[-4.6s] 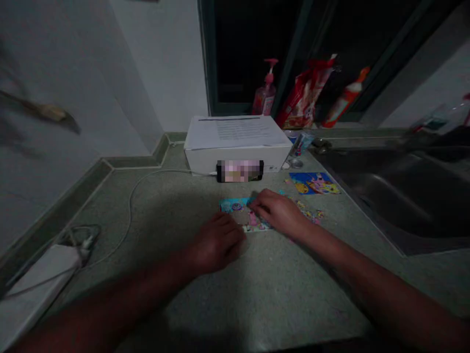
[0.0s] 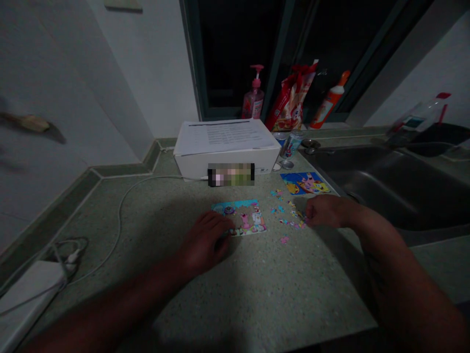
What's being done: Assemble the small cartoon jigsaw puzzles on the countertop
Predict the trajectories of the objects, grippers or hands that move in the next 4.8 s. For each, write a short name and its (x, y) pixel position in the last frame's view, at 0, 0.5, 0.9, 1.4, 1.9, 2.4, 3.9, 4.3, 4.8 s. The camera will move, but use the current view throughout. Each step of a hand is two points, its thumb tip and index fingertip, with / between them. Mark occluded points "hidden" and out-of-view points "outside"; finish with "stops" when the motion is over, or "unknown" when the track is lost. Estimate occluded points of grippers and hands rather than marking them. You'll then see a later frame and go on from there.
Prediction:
small multicolored jigsaw piece: hidden hidden hidden hidden hidden hidden (236, 234) (224, 221) (219, 220)
left hand: (226, 236)/(235, 231) (227, 237)/(235, 231) (226, 237)/(235, 231) (225, 236)/(236, 230) (225, 234)/(236, 231) (225, 236)/(237, 231) (234, 242)/(238, 242) (222, 222)/(225, 220) (218, 217)/(218, 217)
right hand: (312, 222)/(310, 223) (311, 222)/(310, 224) (311, 221)/(310, 223) (311, 220)/(309, 222) (302, 224)/(296, 224) (298, 227)/(293, 228) (237, 237)/(233, 233) (244, 231)/(236, 230) (242, 235)/(235, 237)

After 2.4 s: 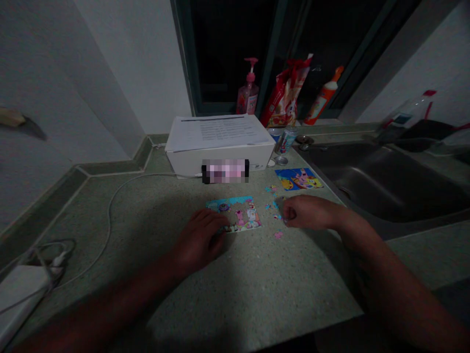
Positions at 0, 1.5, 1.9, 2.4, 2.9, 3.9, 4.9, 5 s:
small multicolored jigsaw piece: hidden (231, 230) (219, 218) (213, 218) (221, 219) (236, 201) stops
left hand: (219, 233)/(232, 228) (229, 239)/(232, 239) (217, 219)/(220, 217) (212, 214)/(213, 215) (217, 220)/(220, 220) (234, 201)/(238, 202) stops
right hand: (292, 223)/(287, 224) (232, 234)/(228, 231) (239, 228)/(231, 227) (237, 231)/(230, 234) (237, 228)/(234, 229) (256, 204)/(251, 202) stops

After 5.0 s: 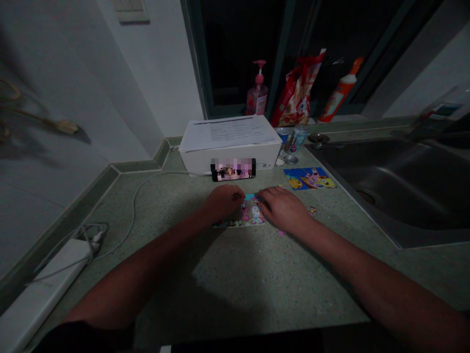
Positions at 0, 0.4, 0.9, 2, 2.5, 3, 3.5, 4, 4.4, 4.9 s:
left hand: (239, 199)/(244, 201) (238, 198)/(243, 198) (237, 208)/(238, 212) (239, 214)/(244, 212) (244, 217)/(247, 216) (242, 213)/(245, 211) (210, 200)/(215, 196) stops
right hand: (261, 202)/(257, 200) (261, 202)/(259, 200) (258, 203)/(255, 202) (251, 208)/(244, 201) (252, 207)/(246, 200) (253, 206)/(246, 199) (261, 198)/(256, 194) (262, 198)/(253, 195) (265, 196)/(256, 192) (283, 185)/(275, 182)

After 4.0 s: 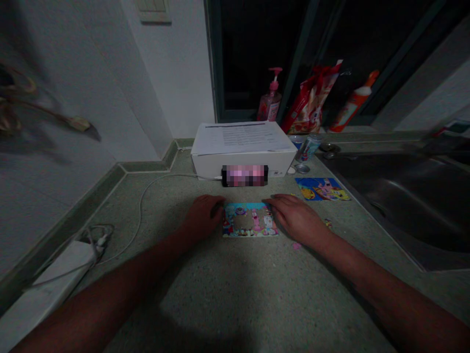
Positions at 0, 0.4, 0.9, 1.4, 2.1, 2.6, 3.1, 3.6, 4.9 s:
right hand: (274, 207)/(264, 203) (278, 206)/(267, 201) (298, 195)/(288, 191) (298, 196)/(290, 193) (299, 197)/(291, 194) (297, 198)/(290, 196) (300, 199)/(289, 195) (297, 198)/(284, 190) (297, 198)/(285, 192)

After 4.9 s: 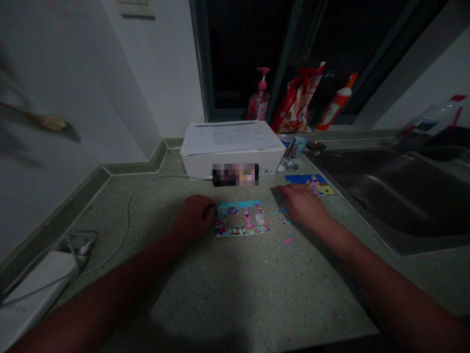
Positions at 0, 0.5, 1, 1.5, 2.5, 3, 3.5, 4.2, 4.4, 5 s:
small light blue jigsaw piece: (277, 196) (277, 196) (277, 196) (277, 196) (277, 196) (277, 196) (280, 199) (263, 210) (248, 216) (234, 225)
left hand: (211, 207)/(220, 210) (211, 207)/(218, 209) (210, 209)/(217, 209) (211, 209)/(217, 209) (210, 209)/(217, 209) (210, 209)/(216, 209) (211, 209)/(216, 208) (218, 212)/(226, 216) (227, 221)/(235, 225) (232, 229)/(237, 233)
right hand: (287, 195)/(275, 189) (290, 193)/(280, 190) (287, 195)/(277, 192) (290, 196)/(280, 195) (297, 197)/(284, 196) (290, 201)/(282, 197) (292, 202)/(285, 201) (268, 209)/(270, 208) (253, 216)/(254, 213) (241, 226)/(243, 225)

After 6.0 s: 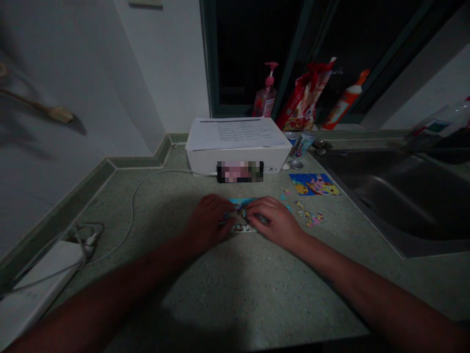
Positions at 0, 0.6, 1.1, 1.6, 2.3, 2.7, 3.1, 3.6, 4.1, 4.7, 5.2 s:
small light blue jigsaw piece: (242, 213) (244, 206) (243, 206) (244, 206) (243, 206) (243, 206) (243, 206) (247, 203) (258, 202) (237, 212) (228, 210)
left hand: (232, 217)/(236, 213) (228, 212)/(232, 211) (229, 213)/(233, 212) (229, 213)/(232, 211) (235, 221)/(240, 212) (240, 228)/(245, 216) (239, 227)/(245, 216) (239, 228)/(244, 215) (215, 203)/(221, 201) (217, 206)/(224, 205) (217, 210)/(224, 204)
right hand: (249, 217)/(246, 220) (248, 210)/(244, 213) (249, 209)/(243, 211) (248, 209)/(244, 211) (247, 209)/(243, 211) (248, 209)/(243, 211) (247, 209)/(242, 211) (253, 206)/(247, 208) (265, 205)/(259, 206) (246, 215)/(240, 219) (234, 214)/(230, 216)

